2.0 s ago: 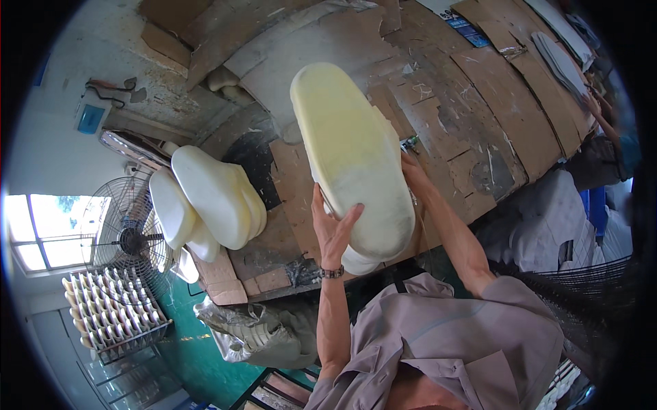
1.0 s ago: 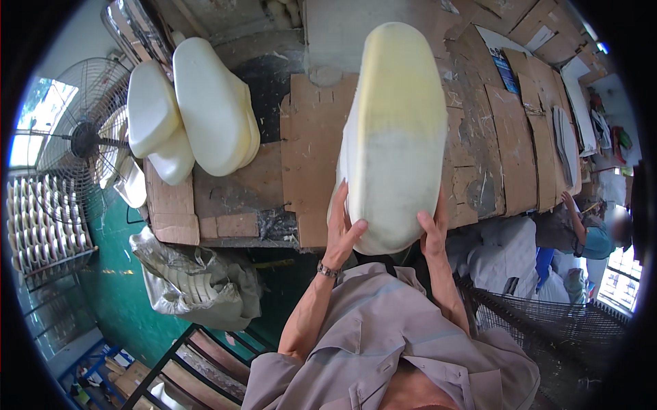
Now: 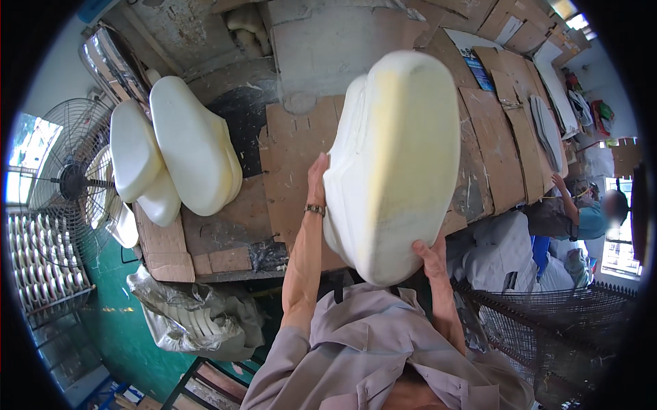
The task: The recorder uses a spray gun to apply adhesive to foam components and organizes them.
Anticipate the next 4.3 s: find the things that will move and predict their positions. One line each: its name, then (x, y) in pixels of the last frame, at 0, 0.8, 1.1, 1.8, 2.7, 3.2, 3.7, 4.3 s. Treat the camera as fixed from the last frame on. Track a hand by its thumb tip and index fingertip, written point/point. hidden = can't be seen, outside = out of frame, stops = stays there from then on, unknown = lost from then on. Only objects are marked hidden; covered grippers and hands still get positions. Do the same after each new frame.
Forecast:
metal spray gun with green collar: (408, 158) (408, 158) (408, 158) (408, 158) (418, 180) (486, 304) (453, 398) (457, 407)
yellow foam pad with grey stain: (406, 169) (373, 173) (369, 179) (354, 176) (343, 178) (361, 181) (369, 179) (367, 177)
white foam pad with small yellow spot: (351, 174) (344, 178) (385, 165) (452, 145) (425, 139) hidden hidden hidden
left hand: (320, 153)/(339, 153) (365, 231)/(332, 203) (353, 238)/(327, 208) (322, 233)/(311, 214) (332, 231)/(323, 215) (355, 258)/(329, 236) (353, 259)/(338, 236) (344, 261)/(342, 248)
right hand: (417, 245)/(422, 212) (398, 236)/(406, 205) (381, 248)/(403, 213) (388, 205)/(401, 166) (415, 194)/(418, 189) (475, 311)/(482, 295) (438, 393)/(466, 373) (446, 402)/(467, 386)

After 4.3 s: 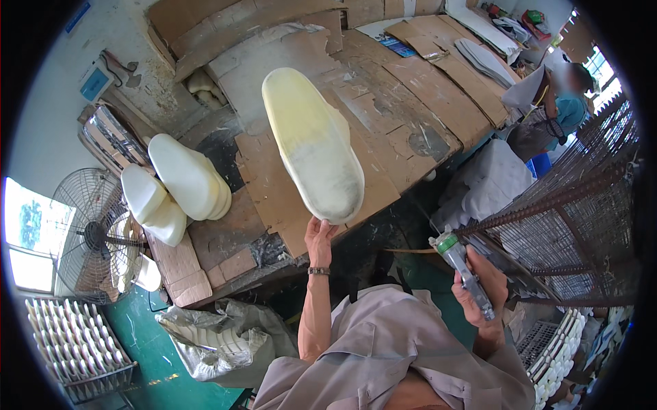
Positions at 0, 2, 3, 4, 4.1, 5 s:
metal spray gun with green collar: (463, 271) (491, 277) (440, 272) (417, 271) (418, 266) (459, 241)
yellow foam pad with grey stain: (314, 146) (318, 151) (206, 187) (160, 179) (178, 172) (179, 169)
white foam pad with small yellow spot: hidden hidden (302, 147) (302, 147) (302, 147) (333, 137)
left hand: (325, 220)/(322, 212) (321, 221)/(323, 213) (257, 255)/(245, 243) (178, 220)/(179, 213) (189, 218)/(190, 213) (322, 195)/(318, 197)
right hand: (456, 283)/(467, 249) (482, 285)/(491, 255) (440, 285)/(430, 258) (424, 280)/(416, 254) (423, 275)/(416, 248) (462, 249)/(463, 219)

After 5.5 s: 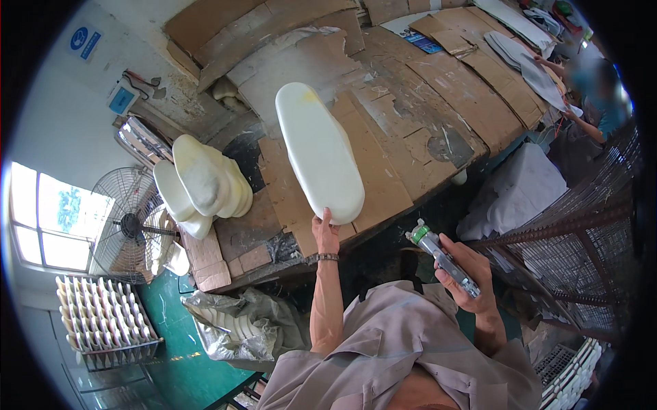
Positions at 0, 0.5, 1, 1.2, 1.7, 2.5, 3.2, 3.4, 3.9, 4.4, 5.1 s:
metal spray gun with green collar: (441, 258) (457, 260) (462, 280) (464, 286) (469, 288) (483, 299) (494, 254) (493, 249) (435, 253) (347, 263) (322, 279)
white foam pad with small yellow spot: (320, 153) (325, 151) (325, 151) (325, 151) (325, 151) (327, 154) (326, 150) (327, 149) (254, 180) (182, 275) (148, 198)
left hand: (325, 208)/(324, 208) (338, 262)/(337, 262) (341, 298)/(340, 300) (342, 286)/(341, 287) (339, 254)/(340, 253) (326, 226)/(326, 217) (322, 219)/(324, 208) (323, 217)/(325, 205) (291, 255)/(290, 237) (231, 304)/(227, 294) (166, 225)/(167, 217)
right hand: (441, 268)/(444, 235) (452, 272)/(459, 236) (463, 288)/(468, 258) (464, 294)/(469, 263) (470, 300)/(471, 270) (485, 310)/(482, 278) (491, 267)/(493, 233) (493, 260)/(492, 228) (436, 263)/(428, 234) (355, 272)/(337, 247) (328, 287)/(317, 264)

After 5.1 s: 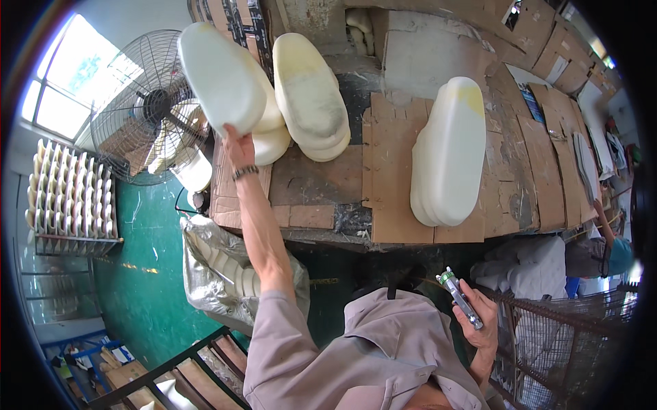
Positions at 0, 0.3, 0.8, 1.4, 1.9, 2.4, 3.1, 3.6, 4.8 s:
metal spray gun with green collar: (459, 297) (466, 300) (532, 290) (550, 310) (546, 317) (543, 326) (544, 329) (547, 325) (561, 290)
white foam pad with small yellow spot: (222, 80) (249, 86) (257, 83) stops
left hand: (224, 128)/(226, 117) (237, 116)/(241, 115) (335, 277)/(335, 280) (364, 298)/(362, 296) (380, 274)/(377, 273) (375, 289)/(373, 287) (403, 251)/(399, 246) (422, 213)/(413, 206) (445, 209)/(434, 193)
right hand: (459, 306)/(463, 281) (465, 309)/(471, 284) (524, 297)/(540, 275) (545, 316)/(557, 296) (541, 324)/(554, 305) (539, 332)/(551, 312) (541, 338)/(547, 315) (543, 330)/(553, 310) (558, 295)/(565, 277)

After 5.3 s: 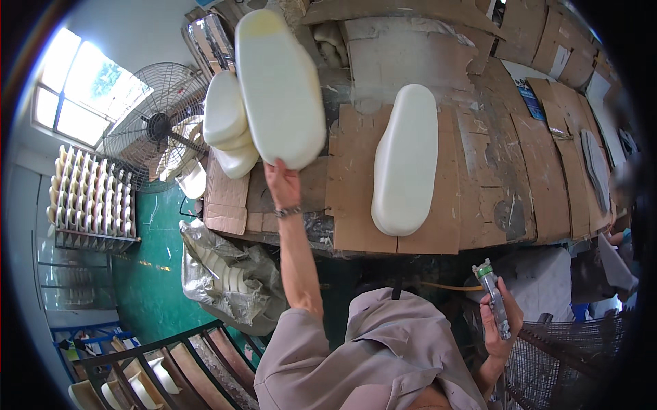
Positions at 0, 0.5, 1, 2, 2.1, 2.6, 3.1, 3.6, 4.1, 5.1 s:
metal spray gun with green collar: (493, 297) (485, 293) (502, 316) (500, 353) (506, 350) (499, 362) (516, 347) (516, 336) (497, 320) (470, 274)
white foam pad with yellow tip: (280, 90) (256, 104) (265, 107) stops
plain white foam pad: (408, 159) (408, 159) (408, 159) (408, 159) (408, 159) (408, 159) (408, 160) (409, 154) (412, 131) (333, 6)
plain white foam pad: hidden hidden hidden hidden hidden hidden hidden (405, 214) (405, 214) (410, 152)
left hand: (275, 160)/(268, 148) (237, 158)/(245, 152) (255, 178)/(259, 173) (349, 292)/(348, 290) (353, 284)/(351, 283) (369, 231)/(368, 227) (379, 217)/(376, 213) (387, 201)/(386, 193) (390, 186)/(380, 168) (389, 194)/(374, 183)
right hand: (489, 305)/(499, 279) (479, 302)/(495, 273) (495, 323)/(512, 300) (499, 357)/(513, 335) (498, 359)/(512, 337) (499, 367)/(509, 345) (508, 354)/(525, 333) (511, 343)/(523, 322) (493, 327)/(506, 304) (464, 284)/(480, 256)

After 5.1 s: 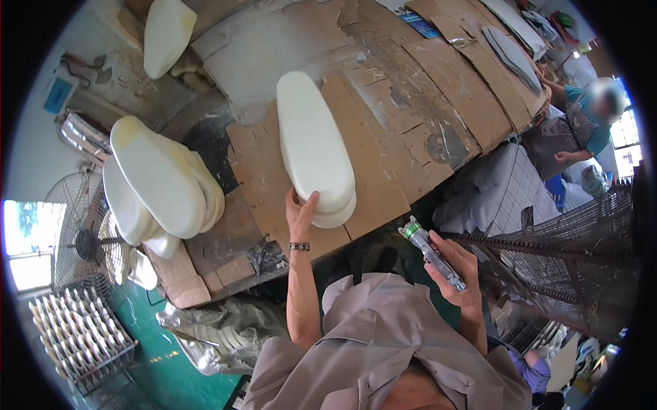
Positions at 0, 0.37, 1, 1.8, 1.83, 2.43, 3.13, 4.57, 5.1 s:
metal spray gun with green collar: (431, 253) (454, 267) (479, 294) (482, 307) (482, 307) (488, 314) (501, 287) (494, 284) (455, 286)
plain white foam pad: (315, 143) (321, 147) (324, 148) (322, 150) (322, 150) (323, 151) (323, 151) (322, 152) (220, 20)
left hand: (316, 194)/(298, 188) (324, 210)/(308, 205) (325, 211)/(309, 209) (323, 218)/(313, 213) (323, 217)/(313, 213) (320, 222)/(313, 213) (325, 216)/(317, 212) (322, 213)/(308, 196) (231, 78)/(218, 67)
right hand: (430, 263)/(433, 232) (448, 276)/(455, 247) (477, 299)/(485, 274) (483, 311)/(489, 286) (484, 312)/(489, 287) (488, 322)/(488, 300) (497, 295)/(504, 270) (492, 290)/(499, 265) (453, 296)/(460, 266)

